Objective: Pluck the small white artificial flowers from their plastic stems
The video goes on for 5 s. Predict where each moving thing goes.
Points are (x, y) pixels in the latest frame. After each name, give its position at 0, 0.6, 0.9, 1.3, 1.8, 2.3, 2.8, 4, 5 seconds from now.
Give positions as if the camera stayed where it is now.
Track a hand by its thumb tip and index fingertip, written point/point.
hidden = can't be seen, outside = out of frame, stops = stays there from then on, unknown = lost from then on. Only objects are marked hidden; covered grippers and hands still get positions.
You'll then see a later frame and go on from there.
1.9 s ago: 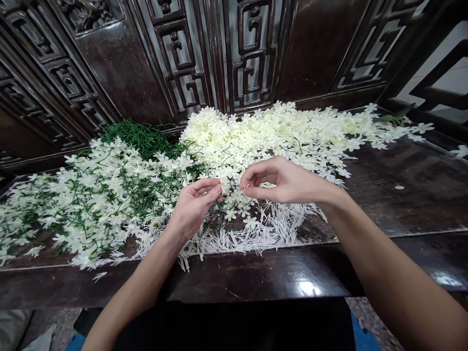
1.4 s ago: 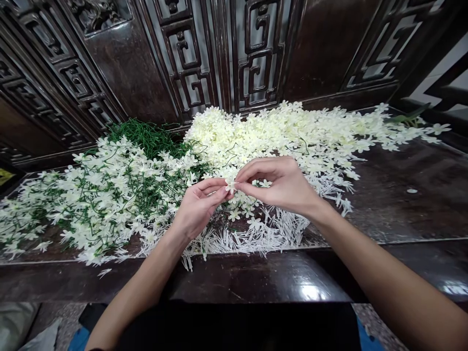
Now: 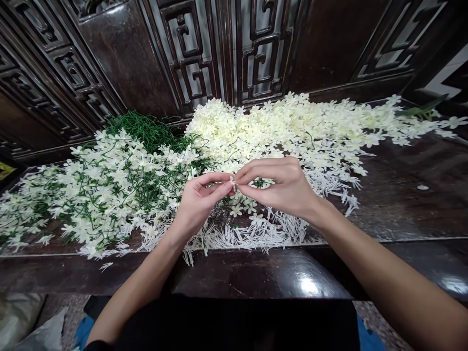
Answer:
small white artificial flower: (233, 181) (234, 181) (236, 176) (241, 177) (243, 174) (242, 170) (239, 179) (232, 182) (231, 179)
left hand: (235, 186)/(235, 179) (235, 188)/(232, 180) (232, 186)/(230, 178) (235, 224)/(235, 223) (226, 217)/(234, 225) (229, 189)/(235, 179) (226, 184)/(233, 183) (223, 186)/(232, 187) (226, 183)/(231, 180)
right hand: (239, 185)/(234, 195) (232, 189)/(234, 192) (239, 183)/(239, 183) (243, 183)/(245, 178) (242, 181)/(240, 169) (242, 177)/(242, 165) (238, 183)/(245, 174) (241, 186)/(251, 192) (236, 181)/(260, 179)

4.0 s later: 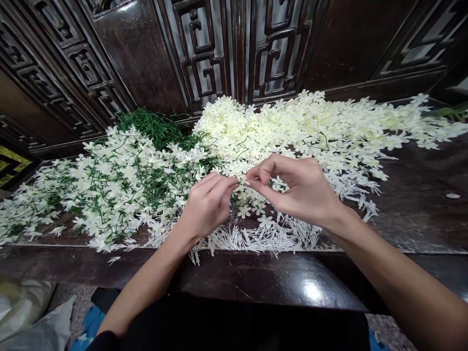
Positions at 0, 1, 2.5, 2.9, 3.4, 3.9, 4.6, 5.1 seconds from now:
small white artificial flower: (243, 182) (243, 179) (250, 175) hidden hidden hidden hidden hidden
small white artificial flower: hidden hidden hidden (244, 212) (248, 185) (233, 175) (225, 169) (223, 168)
left hand: (233, 185)/(242, 187) (237, 182)/(242, 180) (238, 181)/(239, 166) (213, 165)/(207, 158) (251, 193)/(248, 186) (234, 174)/(234, 174) (224, 169)/(224, 169) (223, 169)/(224, 169)
right hand: (253, 186)/(263, 193) (248, 181)/(274, 179) (250, 178)/(264, 168) (253, 219)/(249, 219) (252, 185)/(256, 181) (247, 232)/(252, 226) (224, 242)/(219, 247) (215, 254)/(203, 258)

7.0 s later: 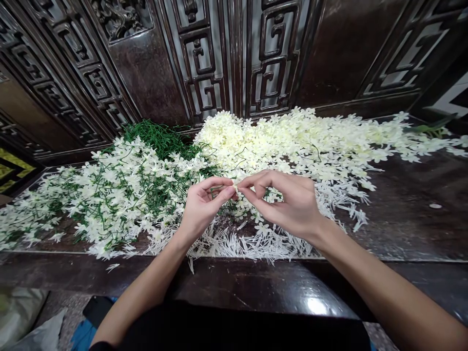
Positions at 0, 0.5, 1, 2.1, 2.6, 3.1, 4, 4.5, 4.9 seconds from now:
left hand: (239, 190)/(237, 186) (235, 192)/(233, 185) (242, 196)/(238, 193) (232, 186)/(228, 173) (238, 195)/(241, 187) (230, 185)/(233, 184) (234, 189)/(241, 194) (237, 189)/(245, 194) (237, 193)/(247, 195)
right hand: (249, 190)/(253, 205) (245, 188)/(250, 194) (238, 198)/(238, 198) (241, 193)/(243, 191) (240, 193)/(242, 192) (243, 189)/(243, 189) (245, 190)/(238, 197) (247, 192)/(237, 197) (248, 193)/(235, 197)

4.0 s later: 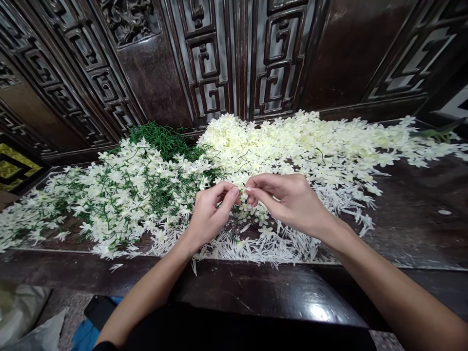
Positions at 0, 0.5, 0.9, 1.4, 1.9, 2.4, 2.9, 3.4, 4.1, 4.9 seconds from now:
small white artificial flower: (245, 193) (245, 195) (245, 196) (242, 197) (244, 191) (256, 177) hidden hidden hidden hidden
curved green plastic stem: hidden hidden hidden (238, 197) (240, 189) (242, 178) hidden hidden hidden hidden
left hand: (239, 191)/(246, 197) (242, 192)/(250, 196) (242, 195)/(252, 198) (237, 197)/(249, 198) (237, 192)/(247, 191) (233, 186)/(235, 181) (174, 165)/(145, 144) (181, 167)/(144, 135) (215, 177)/(208, 153) (230, 197)/(236, 179)
right hand: (250, 192)/(243, 199) (252, 194)/(242, 199) (253, 195)/(240, 199) (248, 198)/(239, 201) (247, 195)/(241, 193) (255, 180)/(252, 182) (275, 163)/(273, 163) (253, 187)/(250, 177) (283, 163)/(281, 160) (257, 200)/(251, 190)

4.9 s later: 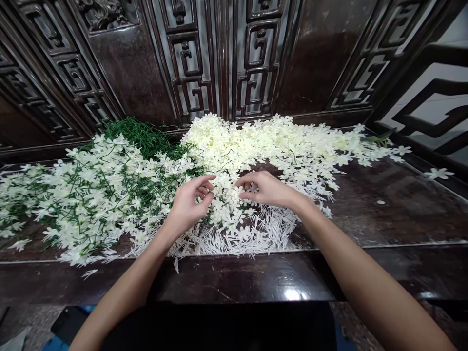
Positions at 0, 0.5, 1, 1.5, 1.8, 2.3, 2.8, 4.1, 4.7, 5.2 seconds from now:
small white artificial flower: (237, 192) (230, 187) (231, 187) (220, 187) (217, 185) (223, 190) (227, 196) stops
left hand: (212, 195)/(218, 178) (209, 192)/(219, 191) (228, 203)/(228, 190) (217, 189)/(219, 186) (217, 187)/(217, 184) (224, 195)/(223, 190) (226, 199)/(228, 193) stops
right hand: (237, 197)/(232, 188) (232, 193)/(230, 187) (233, 192)/(229, 179) (231, 216)/(237, 212) (232, 243)/(240, 247) (236, 210)/(238, 212) (233, 201)/(227, 203) (228, 199)/(222, 199) (229, 200)/(223, 202) (232, 197)/(230, 205)

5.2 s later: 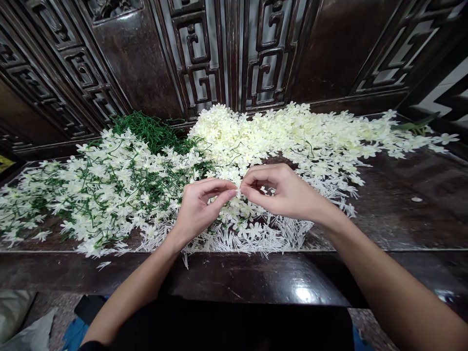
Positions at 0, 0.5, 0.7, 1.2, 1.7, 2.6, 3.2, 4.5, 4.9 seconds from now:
small white artificial flower: (239, 190) (227, 180) (229, 180) (236, 186) (235, 187) (233, 186) (238, 182) (235, 184) (233, 185)
left hand: (236, 194)/(241, 190) (228, 185)/(230, 183) (227, 183)/(228, 179) (234, 191)/(236, 185) (235, 193)/(238, 185) (230, 188)/(235, 183) (227, 194)/(232, 188) (230, 187)/(235, 184) (229, 187)/(235, 187)
right hand: (243, 193)/(241, 201) (250, 189)/(251, 196) (251, 190)/(249, 192) (241, 197)/(242, 192) (240, 193)/(245, 190) (235, 197)/(234, 180) (241, 183)/(240, 185) (239, 187)/(232, 192) (237, 190)/(229, 193)

